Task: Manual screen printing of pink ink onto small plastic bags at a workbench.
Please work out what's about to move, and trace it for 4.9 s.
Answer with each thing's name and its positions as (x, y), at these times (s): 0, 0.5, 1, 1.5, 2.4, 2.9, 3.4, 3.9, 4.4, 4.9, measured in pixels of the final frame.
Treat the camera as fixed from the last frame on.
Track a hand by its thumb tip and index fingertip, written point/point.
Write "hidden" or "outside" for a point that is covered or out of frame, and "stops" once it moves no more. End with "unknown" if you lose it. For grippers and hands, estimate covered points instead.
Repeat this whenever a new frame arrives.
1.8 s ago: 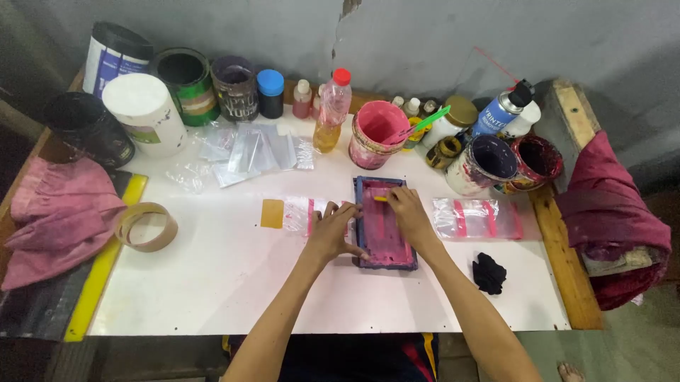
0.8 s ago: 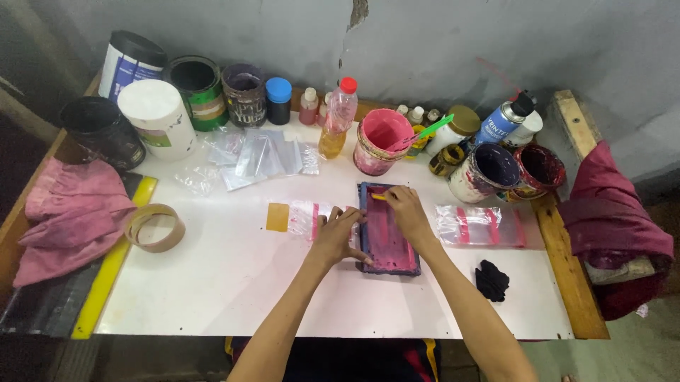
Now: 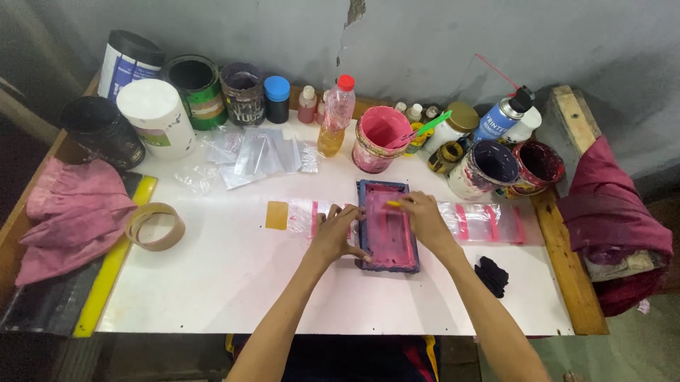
small blue screen-printing frame with pink ink: (387, 226) (387, 226) (387, 226) (387, 226) (387, 226) (387, 226) (388, 227) (387, 227) (436, 217) (404, 231)
small yellow squeegee: (395, 204) (389, 218) (395, 210) (384, 220) (388, 188) (387, 189) (387, 189) (387, 189) (442, 177) (403, 190)
left hand: (367, 262)/(363, 225) (368, 261)/(364, 223) (366, 263)/(363, 225) (367, 263)/(363, 224) (367, 262)/(364, 224) (367, 264)/(367, 223) (308, 225)/(309, 216) (293, 224)/(300, 219) (294, 224)/(301, 221) (313, 232)/(317, 226)
right hand: (403, 207)/(396, 204) (400, 223)/(390, 217) (406, 213)/(396, 208) (392, 224)/(384, 217) (390, 186)/(382, 181) (405, 201)/(403, 187) (413, 242)/(416, 235) (410, 242)/(411, 237) (461, 238)/(464, 232) (430, 247)/(430, 243)

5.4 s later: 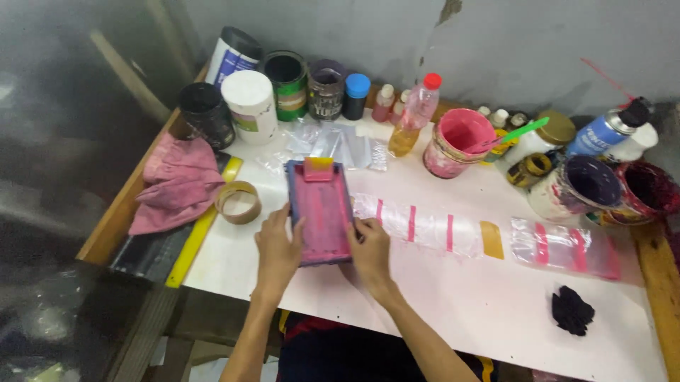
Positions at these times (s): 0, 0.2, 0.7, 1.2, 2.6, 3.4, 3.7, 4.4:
small blue screen-printing frame with pink ink: (321, 214) (291, 219) (285, 221) (277, 222) stops
small yellow squeegee: (319, 169) (288, 174) (284, 179) stops
clear plastic bag with pink stripes: (414, 225) (414, 225) (414, 225) (417, 223) (437, 221) (571, 249) (586, 253) (579, 251)
left hand: (303, 218)/(292, 204) (266, 224)/(260, 206) (264, 226)/(237, 198) (356, 205)/(362, 195) (367, 200)/(367, 187) (500, 227)/(507, 220) (524, 237)/(525, 226) (525, 245)/(525, 227)
right hand: (349, 226)/(351, 219) (316, 231)/(318, 225) (322, 235)/(328, 219) (464, 222)/(465, 212) (505, 233)/(496, 231) (643, 266)/(641, 255) (660, 266)/(657, 257) (655, 258)/(646, 244)

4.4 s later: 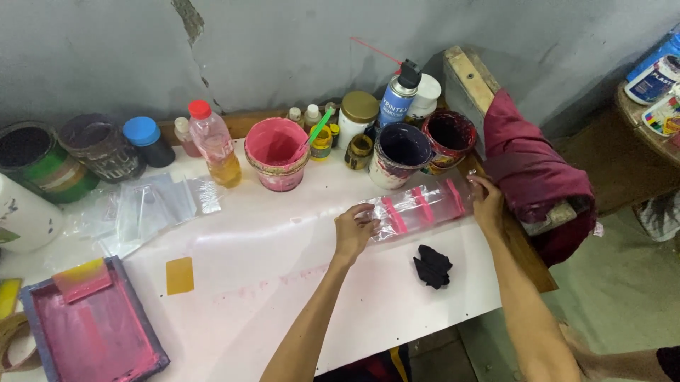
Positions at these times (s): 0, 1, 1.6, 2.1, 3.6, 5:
clear plastic bag with pink stripes: (421, 206) (418, 209) (401, 217) stops
unprinted clear plastic bag: hidden hidden hidden hidden (168, 203) (218, 228)
left hand: (378, 222)/(373, 205) (371, 218)/(366, 204) (269, 240)/(273, 264) (104, 284)/(115, 311) (168, 244)/(144, 213) (150, 200)/(146, 186)
right hand: (476, 185)/(466, 177) (472, 188)/(463, 182) (348, 227)/(349, 234) (180, 232)/(182, 226) (161, 184)/(170, 183) (284, 246)/(278, 251)

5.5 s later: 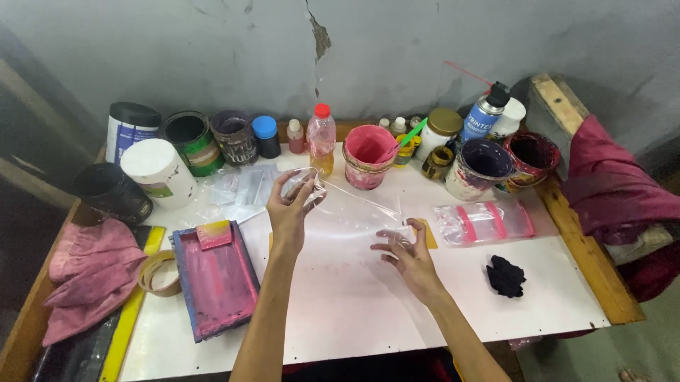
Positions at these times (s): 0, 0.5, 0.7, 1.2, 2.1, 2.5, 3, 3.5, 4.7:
unprinted clear plastic bag: (359, 208) (358, 237) (327, 205) (351, 179) (339, 172) (320, 177) (318, 181) (324, 174) (343, 178)
crumpled black rag: (506, 276) (506, 276) (506, 276) (376, 261) (318, 284) (315, 234) (348, 225) (378, 218) (381, 233)
left hand: (312, 183)/(298, 169) (307, 210)/(284, 204) (302, 196)/(304, 198) (349, 181)/(348, 156) (338, 171)/(335, 140) (311, 178)/(308, 149) (314, 178)/(309, 146) (321, 176)/(319, 144) (343, 177)/(337, 147)
right hand: (393, 240)/(407, 223) (426, 236)/(419, 222) (476, 251)/(474, 241) (378, 276)/(369, 258) (326, 295)/(309, 282) (304, 247)/(296, 249) (297, 236)/(289, 229) (389, 229)/(377, 216) (392, 246)/(385, 226)

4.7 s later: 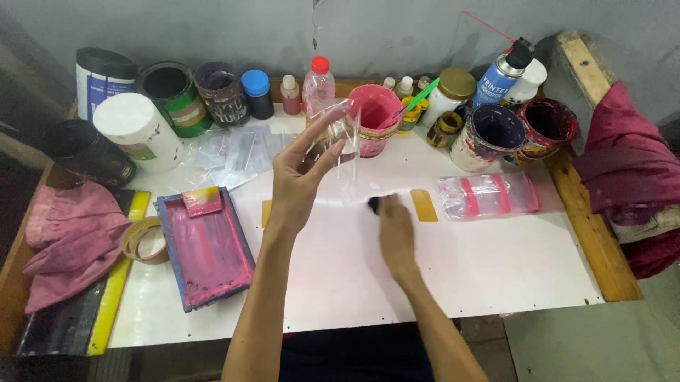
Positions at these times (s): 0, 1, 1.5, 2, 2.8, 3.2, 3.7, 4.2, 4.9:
unprinted clear plastic bag: (340, 149) (329, 155) (321, 146) (312, 144) (311, 146) (321, 158) (338, 153) (359, 194) (361, 206)
crumpled black rag: (379, 205) (375, 183) (287, 274) (296, 254) (378, 222) (307, 266) (522, 255) (523, 266) (523, 266)
left hand: (341, 148)/(334, 113) (320, 141)/(321, 140) (314, 134)/(319, 111) (308, 137)/(312, 111) (303, 141)/(307, 115) (315, 143)/(324, 123) (334, 153)/(336, 144) (347, 164)/(352, 148) (308, 208)/(297, 189)
right hand: (389, 218)/(384, 197) (380, 190)/(378, 176) (294, 278)/(278, 272) (296, 263)/(286, 253) (375, 233)/(371, 218) (313, 272)/(298, 265) (509, 251)/(517, 238) (379, 201)/(350, 201) (409, 201)/(432, 186)

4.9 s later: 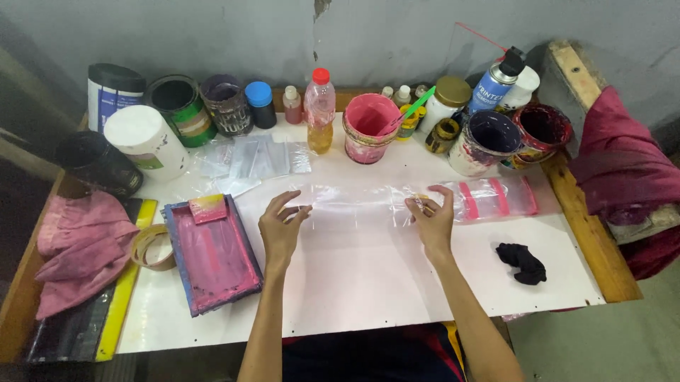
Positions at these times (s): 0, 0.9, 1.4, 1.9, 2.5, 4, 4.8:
left hand: (309, 209)/(299, 191) (307, 220)/(294, 200) (307, 221)/(292, 201) (305, 221)/(291, 201) (296, 219)/(282, 200) (297, 231)/(277, 207) (294, 230)/(273, 206)
right hand: (408, 202)/(430, 187) (404, 215)/(406, 199) (401, 214)/(404, 198) (402, 214)/(405, 199) (409, 211)/(407, 198) (300, 199)/(289, 193) (296, 203)/(293, 201)

